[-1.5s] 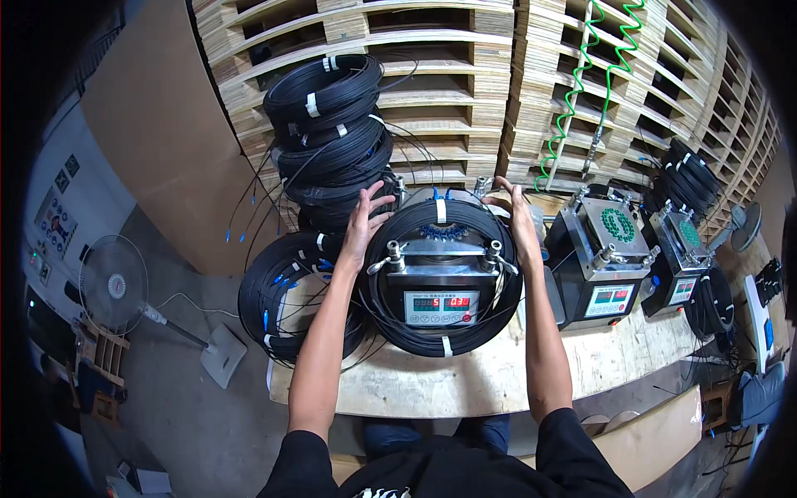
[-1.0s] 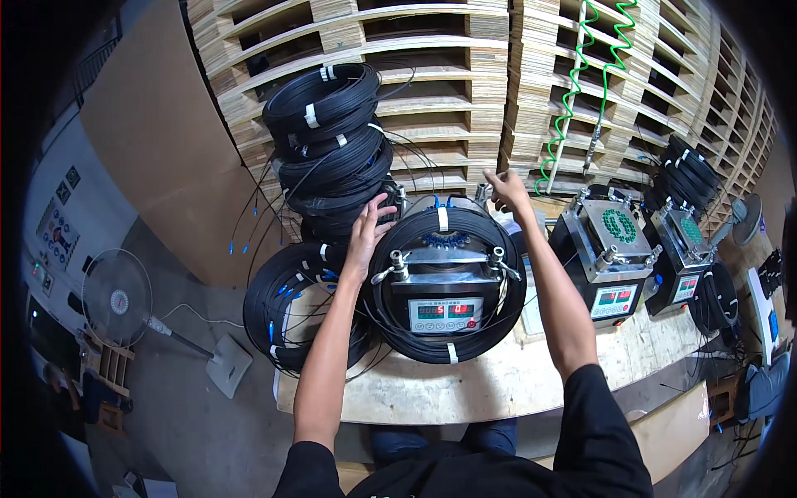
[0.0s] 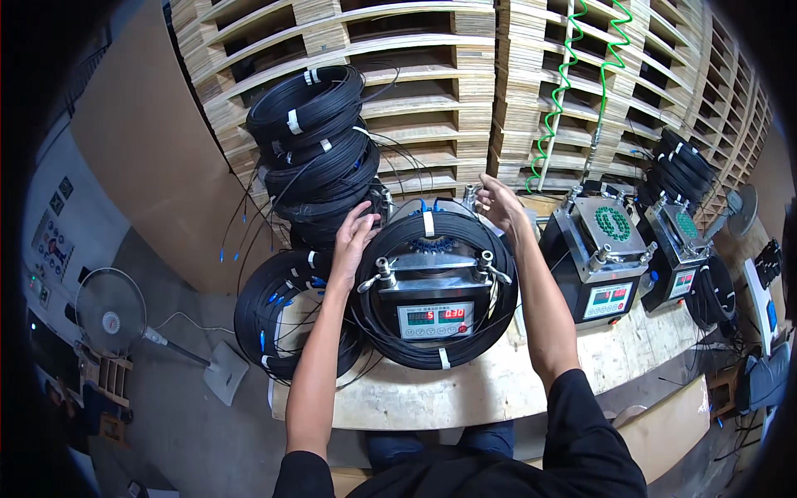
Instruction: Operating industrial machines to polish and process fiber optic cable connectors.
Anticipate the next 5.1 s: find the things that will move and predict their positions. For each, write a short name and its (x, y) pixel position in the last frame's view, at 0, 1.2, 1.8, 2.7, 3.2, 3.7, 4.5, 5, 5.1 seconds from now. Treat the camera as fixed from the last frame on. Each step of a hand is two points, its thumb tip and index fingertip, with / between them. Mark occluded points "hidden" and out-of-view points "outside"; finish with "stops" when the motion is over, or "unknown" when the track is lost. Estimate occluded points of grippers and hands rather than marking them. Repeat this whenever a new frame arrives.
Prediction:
metal clamp lever: (379, 275) (379, 275) (379, 275) (379, 275) (384, 271) (396, 269) stops
left hand: (370, 215)/(371, 203) (375, 181)/(384, 183) (376, 182)/(379, 189) (379, 191)/(392, 196) (378, 279)/(368, 274) (422, 284)/(409, 276) (411, 278)/(374, 232) stops
right hand: (480, 176)/(480, 184) (479, 184)/(478, 182) (479, 187)/(479, 180) (487, 187)/(489, 180) (511, 259)/(517, 258) (499, 270)/(510, 274) (504, 277)/(519, 264) (507, 274)/(512, 275) (505, 274)/(510, 280)

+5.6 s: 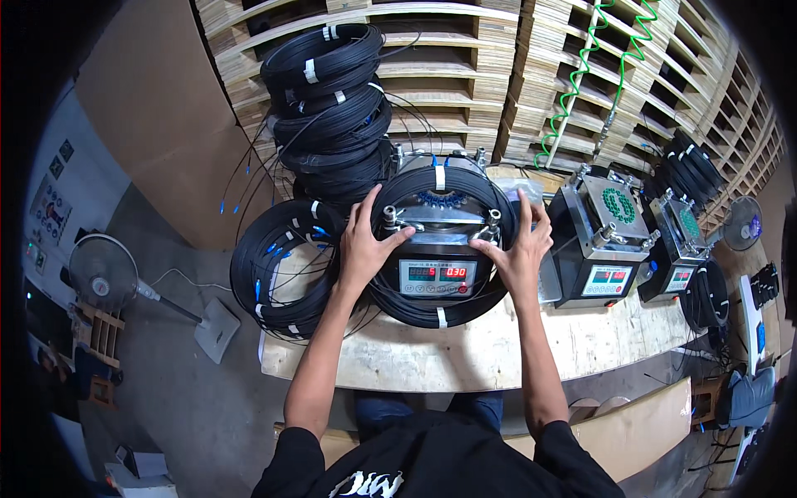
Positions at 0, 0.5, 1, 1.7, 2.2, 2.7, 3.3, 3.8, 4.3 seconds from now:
left hand: (414, 230)/(379, 186) (412, 233)/(377, 188) (423, 168)/(412, 154) (433, 165)/(436, 161) (443, 150)/(432, 148) (446, 133)/(441, 138) (440, 147)/(445, 154) (430, 167)/(443, 160) (433, 196)/(440, 163)
right hand: (477, 239)/(519, 200) (472, 204)/(504, 172) (449, 167)/(447, 165) (457, 166)/(460, 162) (459, 161)/(466, 159) (460, 158)/(457, 141) (452, 160)/(461, 151) (465, 162)/(465, 159) (471, 198)/(457, 164)

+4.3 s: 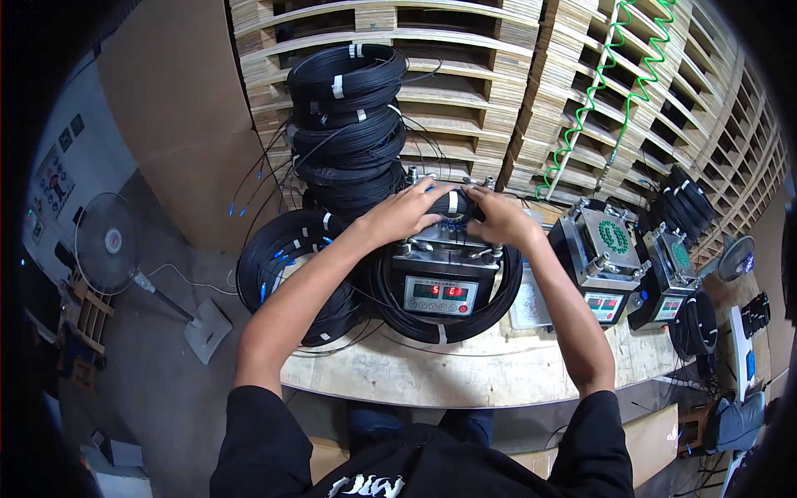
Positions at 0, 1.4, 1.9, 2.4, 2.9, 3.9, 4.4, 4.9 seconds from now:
black fiber cable coil: (447, 266) (451, 351) (423, 400) (424, 397) (423, 393) stops
square metal polishing fixture plate: (452, 234) (452, 234) (452, 234) (452, 234) (452, 234) (456, 210) (457, 167) (435, 158)
left hand: (444, 218)/(453, 188) (444, 285)/(460, 244) (417, 355)/(422, 333) (418, 348)/(419, 331) (418, 344)/(414, 328) (411, 209)/(408, 201) (414, 196)/(417, 183) (398, 189)/(395, 187)
right hand: (478, 223)/(468, 191) (489, 286)/(480, 253) (438, 354)/(436, 334) (435, 347)/(436, 331) (437, 346)/(438, 328) (491, 205)/(489, 214) (486, 144)/(485, 151) (461, 144)/(458, 129)

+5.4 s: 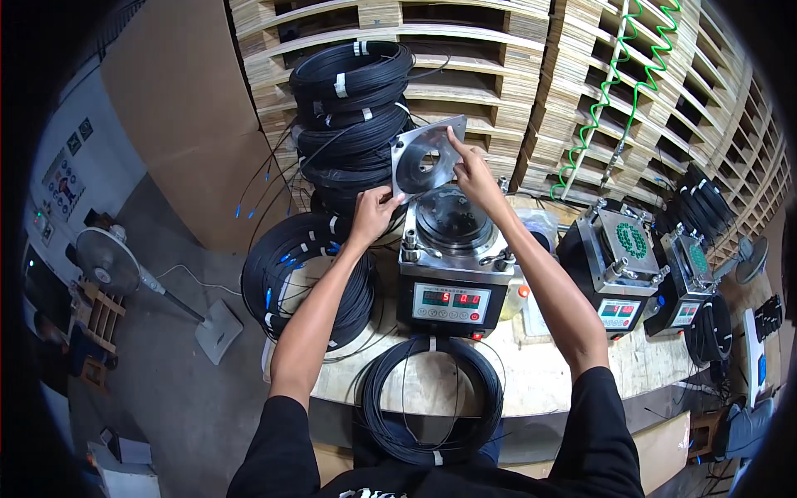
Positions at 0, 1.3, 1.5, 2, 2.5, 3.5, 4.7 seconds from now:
square metal polishing fixture plate: (427, 159) (400, 158) (398, 158) (383, 161) (411, 159) (425, 157) (429, 157)
metal spray gun on green hose: (608, 172) (608, 172) (604, 169) (587, 163) (582, 164) (543, 243) (447, 213)
left hand: (401, 196)/(394, 198) (392, 197)/(384, 201) (385, 198)/(380, 200) (378, 201)/(371, 207) (397, 199)/(388, 202) (412, 196)/(405, 194) (413, 197)/(403, 193)
right hand: (456, 166)/(448, 127) (573, 146)/(566, 127) (611, 155)/(614, 145) (594, 160)/(600, 153) (565, 134)/(573, 142) (556, 177)/(555, 152) (465, 168)/(470, 154)

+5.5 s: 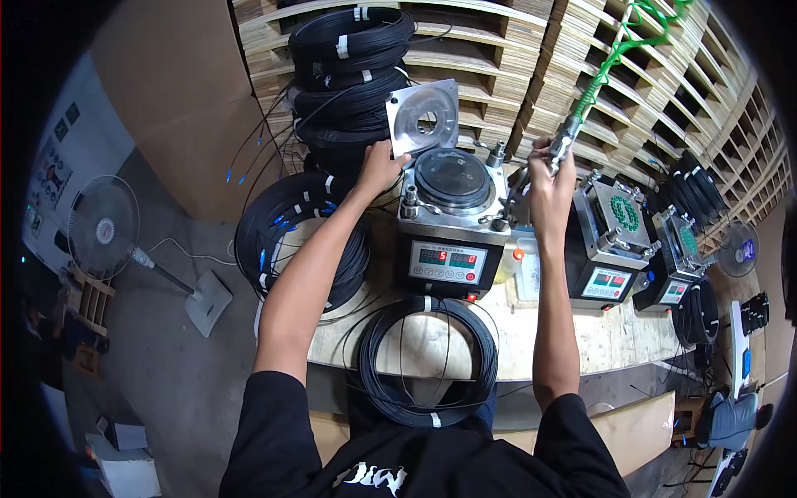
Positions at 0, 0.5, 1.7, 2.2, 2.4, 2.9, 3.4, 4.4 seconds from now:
metal spray gun on green hose: (527, 189) (480, 141) (555, 193) (588, 208) (577, 216) (571, 210) (505, 171) (574, 222)
round polishing film disc: (452, 174) (452, 174) (452, 174) (452, 174) (459, 177) (465, 179) (433, 120) (459, 177)
left hand: (410, 157)/(403, 152) (411, 158)/(404, 155) (410, 157)/(400, 153) (457, 181)/(449, 162) (459, 196)/(458, 176) (453, 164)/(469, 154) (427, 153)/(431, 134) (439, 197)/(452, 179)
right hand: (534, 155)/(534, 148) (492, 109)/(494, 102) (569, 157)/(567, 150) (603, 165)/(597, 158) (590, 175)/(584, 168) (579, 169)/(573, 160) (518, 142)/(522, 130) (589, 183)/(587, 172)

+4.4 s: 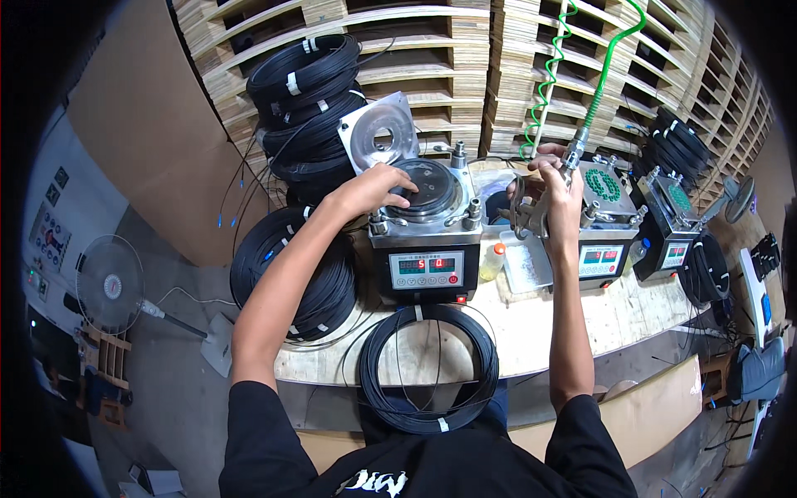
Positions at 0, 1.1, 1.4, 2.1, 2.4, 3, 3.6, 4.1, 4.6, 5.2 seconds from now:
metal spray gun on green hose: (533, 207) (591, 123) (586, 137) (572, 125) stops
small bottle with orange cap: (492, 260) (492, 260) (492, 260) (492, 260) (493, 255) (447, 161) (433, 172) (446, 165) (500, 238) (495, 266)
left hand: (406, 208)/(416, 189) (362, 172)/(358, 173) (354, 178)/(350, 185) (366, 169)/(359, 179) (366, 172)/(359, 179) (374, 172)/(369, 174) stops
right hand: (543, 163)/(541, 151) (582, 98)/(592, 109) (579, 120)/(586, 126) (511, 258)/(519, 234) (491, 266)/(504, 240) (468, 171)/(438, 141) (429, 152)/(424, 153) (460, 173)/(444, 149) (493, 247)/(509, 221) (493, 217)/(497, 205)

